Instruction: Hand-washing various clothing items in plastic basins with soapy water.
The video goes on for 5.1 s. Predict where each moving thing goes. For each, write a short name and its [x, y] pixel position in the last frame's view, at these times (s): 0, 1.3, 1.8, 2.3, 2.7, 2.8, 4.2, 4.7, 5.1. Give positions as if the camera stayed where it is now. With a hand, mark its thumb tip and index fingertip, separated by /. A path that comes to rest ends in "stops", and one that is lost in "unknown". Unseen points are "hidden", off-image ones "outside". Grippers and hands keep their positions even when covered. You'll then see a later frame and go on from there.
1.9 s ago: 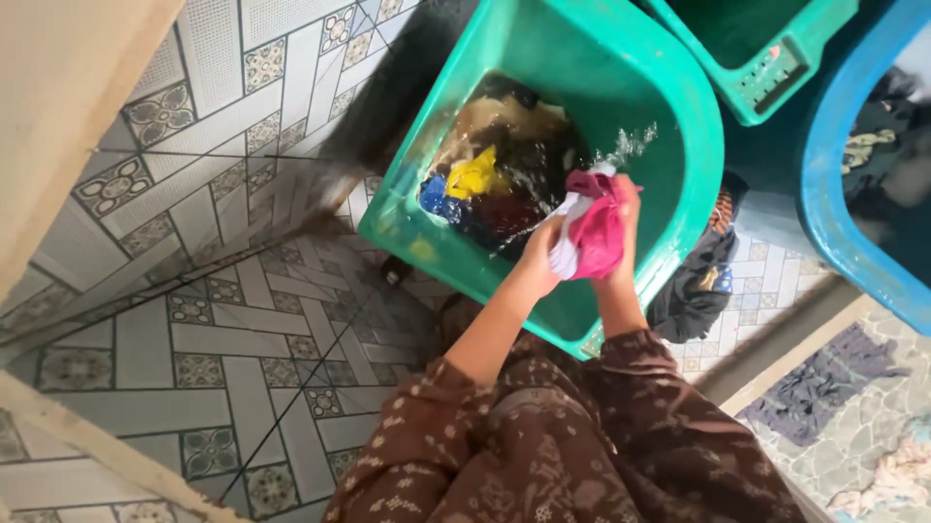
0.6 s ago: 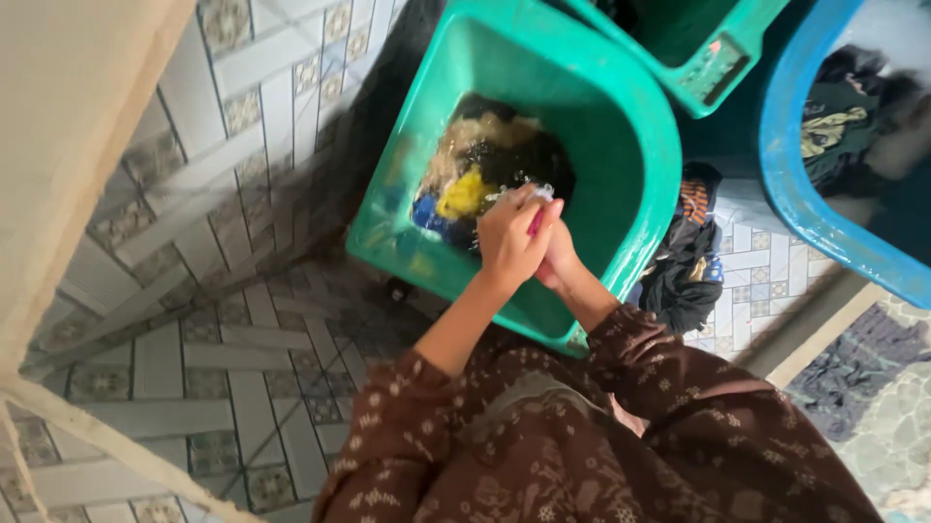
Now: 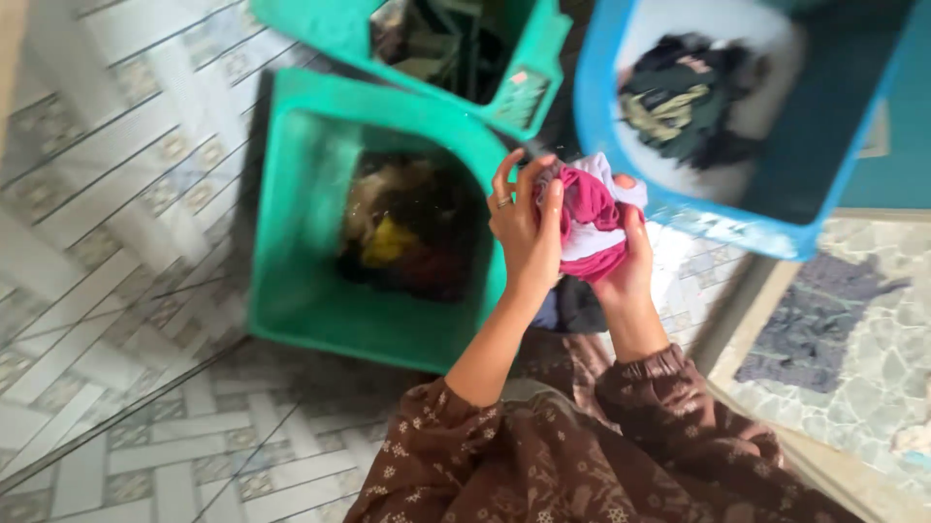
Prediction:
pink and white garment: [589, 218] [682, 134] [634, 120] [618, 141] [604, 159] [603, 157] [651, 175] [670, 138] hidden
black and olive garment: [676, 102] [676, 102] [676, 102] [627, 119] [616, 101] [616, 101] [638, 174] [654, 144] [668, 128]
left hand: [556, 183]/[545, 161] [667, 113]/[649, 99] [618, 157]/[629, 109] [601, 154]/[609, 129] [608, 130]/[606, 117] [608, 127]/[606, 117] [592, 132]/[562, 138] [601, 104]/[598, 106] [670, 109]/[649, 64]
right hand: [636, 211]/[619, 182] [691, 175]/[695, 158] [627, 159]/[637, 104] [615, 165]/[624, 140] [613, 180]/[614, 173] [616, 180]/[613, 166] [652, 151]/[648, 137] [686, 131]/[694, 108] [703, 100]/[695, 93]

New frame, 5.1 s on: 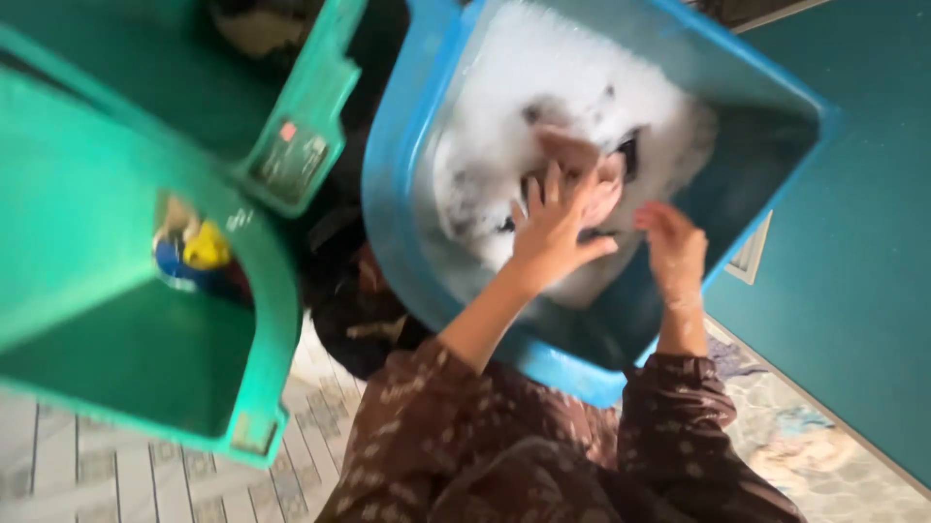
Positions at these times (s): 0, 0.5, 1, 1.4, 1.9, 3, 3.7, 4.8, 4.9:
blue towel: [180, 263] [180, 263] [180, 263] [180, 263] [180, 263] [317, 377] [371, 356] [243, 359] [233, 380]
yellow cloth: [207, 247] [207, 247] [207, 247] [207, 247] [207, 247] hidden [251, 464] outside outside
dusty pink garment: [582, 167] [588, 215] stops
left hand: [615, 235]/[605, 170] [404, 364]/[404, 346] [222, 513]/[223, 499] [146, 459]/[147, 451] [131, 380]/[129, 371] [244, 419]/[242, 374] [282, 451]/[273, 422] [175, 437]/[171, 431] [163, 442]/[161, 433]
right hand: [655, 219]/[648, 205] [584, 289]/[585, 268] [318, 407]/[315, 383] [270, 401]/[269, 389] [301, 323]/[302, 315] [293, 409]/[283, 398] [363, 434]/[384, 425] outside outside

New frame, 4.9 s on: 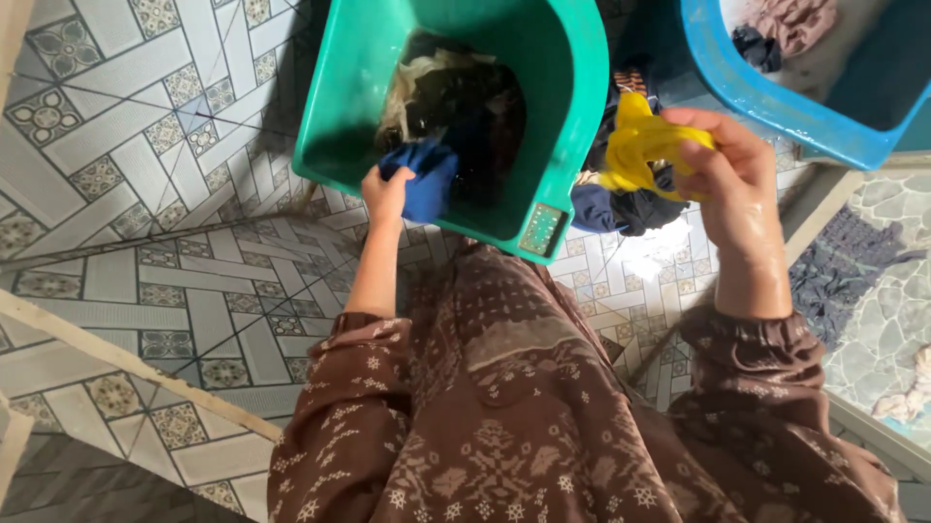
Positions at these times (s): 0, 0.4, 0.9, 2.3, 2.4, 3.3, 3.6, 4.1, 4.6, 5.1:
blue towel: [422, 177] [421, 170] [439, 134] [592, 174] [571, 194] [490, 160] [491, 160] [506, 150] [509, 119] [466, 117]
yellow cloth: [644, 147] [583, 172] [594, 187] stops
left hand: [408, 169]/[403, 167] [410, 152]/[408, 142] [362, 121]/[404, 48] [492, 156]/[528, 160] [482, 149]/[519, 150] [460, 110]/[539, 115] [484, 107]/[518, 101] [506, 124]/[539, 105] [412, 99]/[447, 64] [518, 230]/[507, 194]
right hand: [685, 148]/[667, 122] [610, 208]/[623, 176] [522, 187]/[520, 162] [750, 113]/[733, 98] [690, 118]/[675, 108] [498, 269]/[443, 233] [507, 208]/[493, 194] [519, 137]/[502, 142] [653, 123]/[687, 128] [492, 115]/[500, 94]

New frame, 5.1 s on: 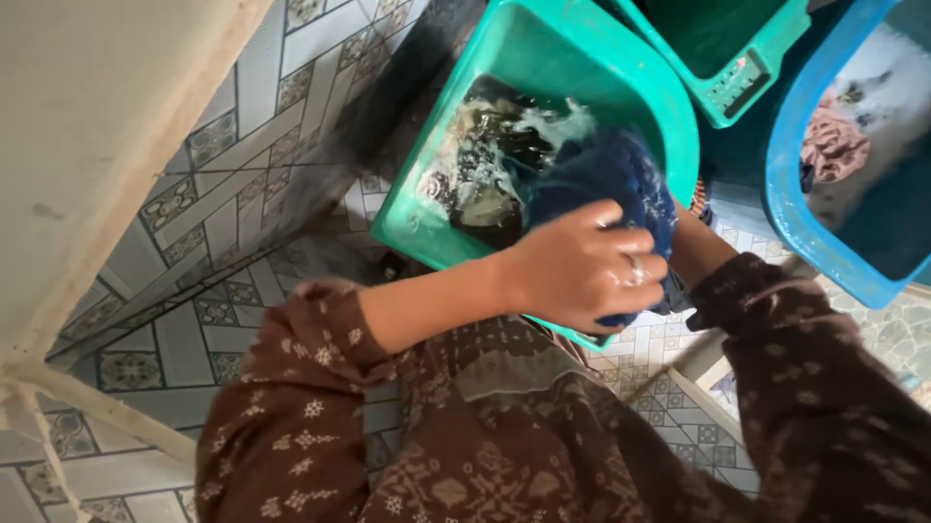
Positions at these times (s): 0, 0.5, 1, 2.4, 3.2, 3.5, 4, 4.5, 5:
blue towel: [604, 203] [569, 222] [564, 230] [782, 305] outside [917, 88] stops
yellow cloth: [660, 269] [660, 269] [660, 269] [660, 269] [660, 269] [660, 269] [660, 269] [652, 163] [672, 176]
left hand: [632, 320]/[636, 287] [618, 336]/[615, 326] [607, 344]/[606, 324] [719, 240]/[782, 249] outside outside [797, 112]/[807, 95] [581, 170]/[585, 166] [625, 135]/[644, 151]
right hand: [578, 181]/[589, 164] [563, 196]/[559, 177] [563, 207]/[563, 187] outside outside outside [881, 150]/[890, 110] [662, 184]/[669, 163] [706, 188]/[704, 166]

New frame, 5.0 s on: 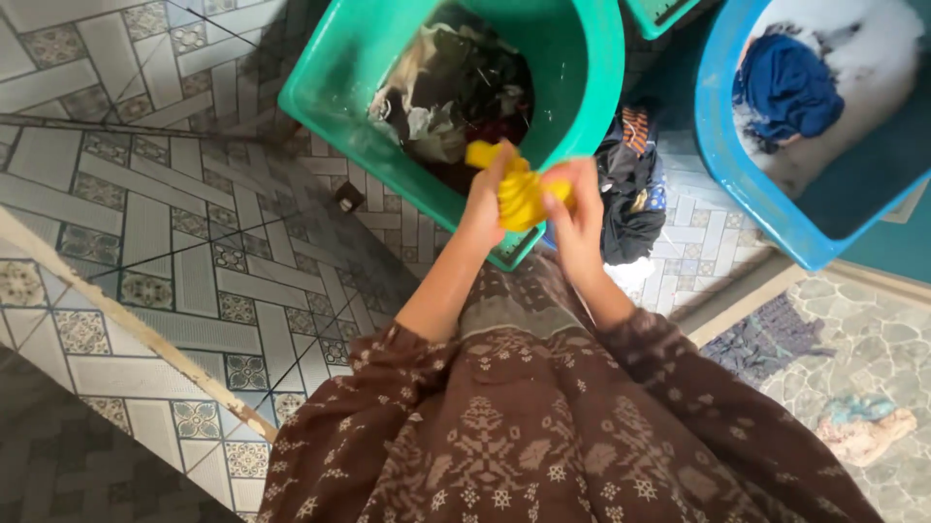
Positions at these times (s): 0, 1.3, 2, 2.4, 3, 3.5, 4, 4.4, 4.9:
yellow cloth: [518, 190] [547, 117] [794, 189] [840, 159] [640, 42] stops
left hand: [502, 148]/[524, 162] [512, 114]/[513, 83] [846, 154]/[858, 139] [853, 110]/[871, 68] [605, 151]/[614, 142] [370, 151]/[380, 144] [451, 157]/[458, 154] [467, 156]/[468, 157] [474, 133]/[477, 162]
right hand: [538, 203]/[533, 182] [664, 89]/[602, 124] [875, 208]/[865, 174] outside [815, 157]/[796, 143] [560, 121]/[549, 118] [540, 173]/[535, 170] [490, 150]/[512, 133] [496, 185]/[504, 169]

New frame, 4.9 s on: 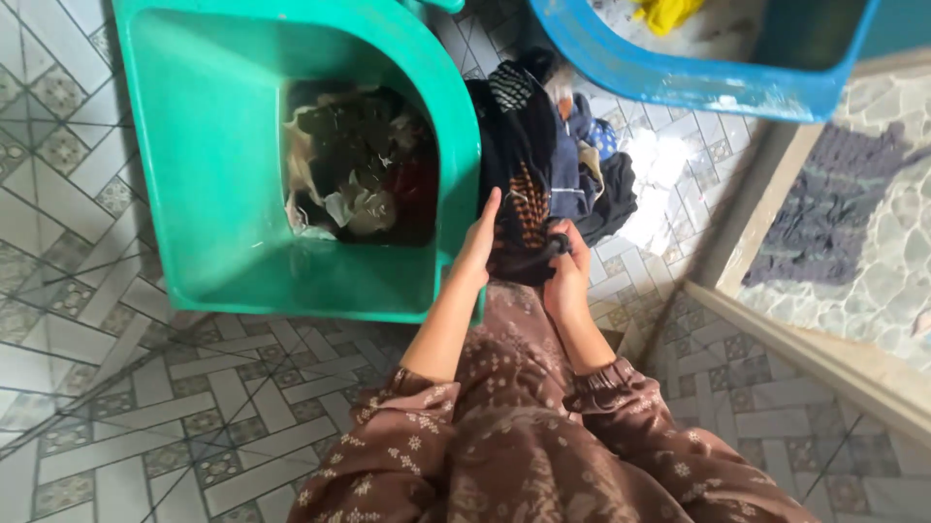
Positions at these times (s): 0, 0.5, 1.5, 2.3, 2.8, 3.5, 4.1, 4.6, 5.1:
black garment: [524, 254] [689, 210] [678, 164] [496, 326] [500, 401] stops
small cream cloth: [589, 163] [589, 163] [582, 211] [471, 174] [341, 257] stops
navy garment with orange stripes and white dots: [527, 153] [527, 153] [527, 153] [527, 153] [587, 177] [464, 221] [298, 228] [296, 164] [585, 249]
left hand: [498, 195]/[517, 214] [528, 196]/[522, 176] [499, 219]/[469, 182] [393, 247]/[355, 216] [480, 259]/[446, 179] [268, 323]/[297, 284] [226, 265]/[244, 229] [272, 209]/[273, 190] [555, 357]/[589, 339]
right hand: [552, 254]/[553, 233] [537, 218]/[548, 179] [596, 222]/[587, 209] [535, 217]/[542, 196] [553, 210]/[532, 216] [568, 192]/[612, 170] [361, 271]/[360, 226] [494, 217]/[503, 191] [660, 235]/[659, 212]

